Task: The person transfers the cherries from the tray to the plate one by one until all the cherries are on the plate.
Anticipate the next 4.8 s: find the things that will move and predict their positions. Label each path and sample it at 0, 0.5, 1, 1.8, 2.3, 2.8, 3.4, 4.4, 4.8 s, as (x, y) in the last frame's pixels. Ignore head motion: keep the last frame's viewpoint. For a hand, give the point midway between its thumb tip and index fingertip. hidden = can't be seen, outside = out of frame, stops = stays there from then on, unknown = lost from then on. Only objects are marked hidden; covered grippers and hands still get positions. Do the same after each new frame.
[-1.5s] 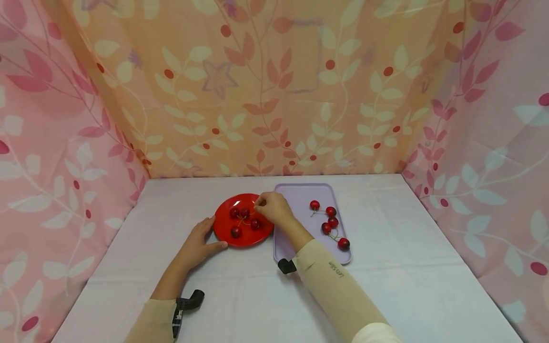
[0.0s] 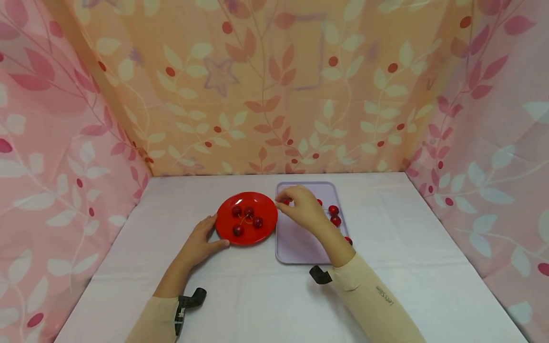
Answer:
red cherry: (328, 227) (328, 227) (328, 227) (328, 227) (328, 227) (326, 228) (326, 233) (313, 209) (307, 209)
right hand: (276, 204) (303, 212) (324, 220) (337, 230) (336, 238) (337, 236) (337, 230) (322, 212) (301, 204)

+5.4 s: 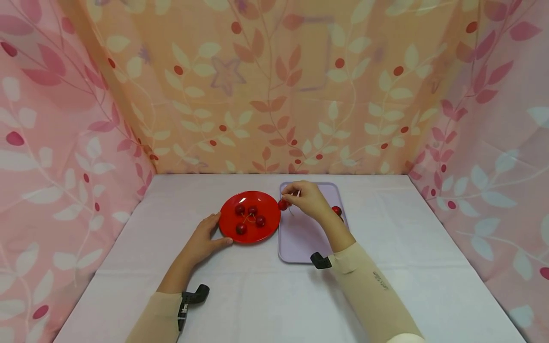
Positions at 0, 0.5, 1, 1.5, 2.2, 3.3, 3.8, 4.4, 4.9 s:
red cherry: (283, 204) (272, 204) (268, 210) (264, 214) stops
right hand: (281, 196) (270, 198) (266, 204) (261, 206) (265, 208) (291, 209) (292, 213) stops

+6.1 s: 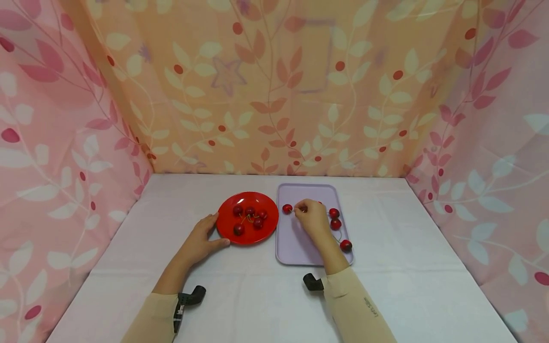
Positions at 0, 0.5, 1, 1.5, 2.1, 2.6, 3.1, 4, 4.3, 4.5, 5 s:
dark red cherry: (287, 209) (278, 210) (265, 215) (254, 222) (251, 229) stops
right hand: (294, 209) (291, 207) (278, 210) (264, 211) (253, 213) (249, 215) (250, 210) (283, 214) (294, 217) (303, 217) (319, 222)

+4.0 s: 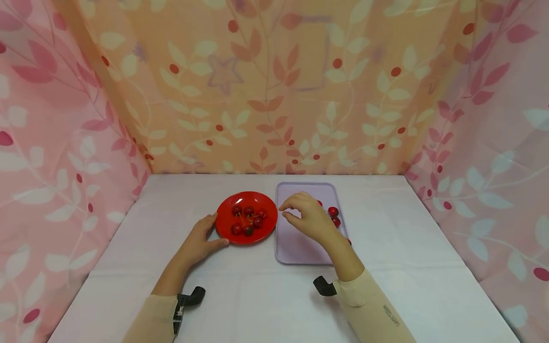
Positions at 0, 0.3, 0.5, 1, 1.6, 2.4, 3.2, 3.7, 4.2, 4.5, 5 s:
red cherry: (349, 242) (349, 242) (349, 242) (349, 242) (349, 242) (349, 242) (339, 240) (323, 231) (311, 224) (302, 218) (281, 207)
right hand: (281, 213) (293, 216) (301, 216) (317, 221) (330, 232) (332, 237) (330, 230) (324, 224) (313, 218) (304, 211) (282, 199)

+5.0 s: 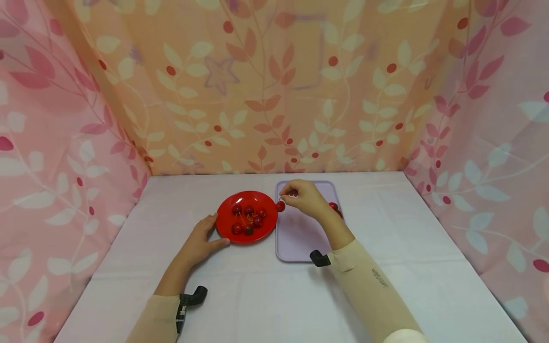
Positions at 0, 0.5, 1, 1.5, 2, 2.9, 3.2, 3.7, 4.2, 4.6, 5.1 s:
red cherry: (280, 206) (266, 199) (260, 203) (255, 208) stops
right hand: (281, 197) (266, 190) (257, 196) (253, 203) (256, 203) (267, 209) (276, 208) (291, 209) (304, 207) (313, 205) (314, 211)

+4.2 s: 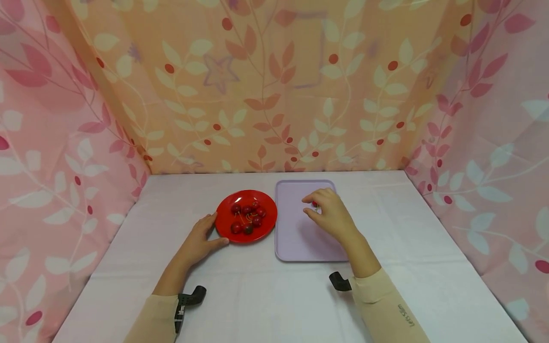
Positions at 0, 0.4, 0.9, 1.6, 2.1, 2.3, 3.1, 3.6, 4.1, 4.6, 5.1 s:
bright red cherry: hidden (316, 201) (316, 201) (316, 202) (315, 205) (313, 209) (310, 207) (298, 207) (282, 205) (261, 209) (245, 209)
right hand: (303, 207) (312, 205) (314, 211) (314, 212) (316, 210) (316, 210) (313, 204) (299, 202) (282, 199) (260, 200) (244, 203)

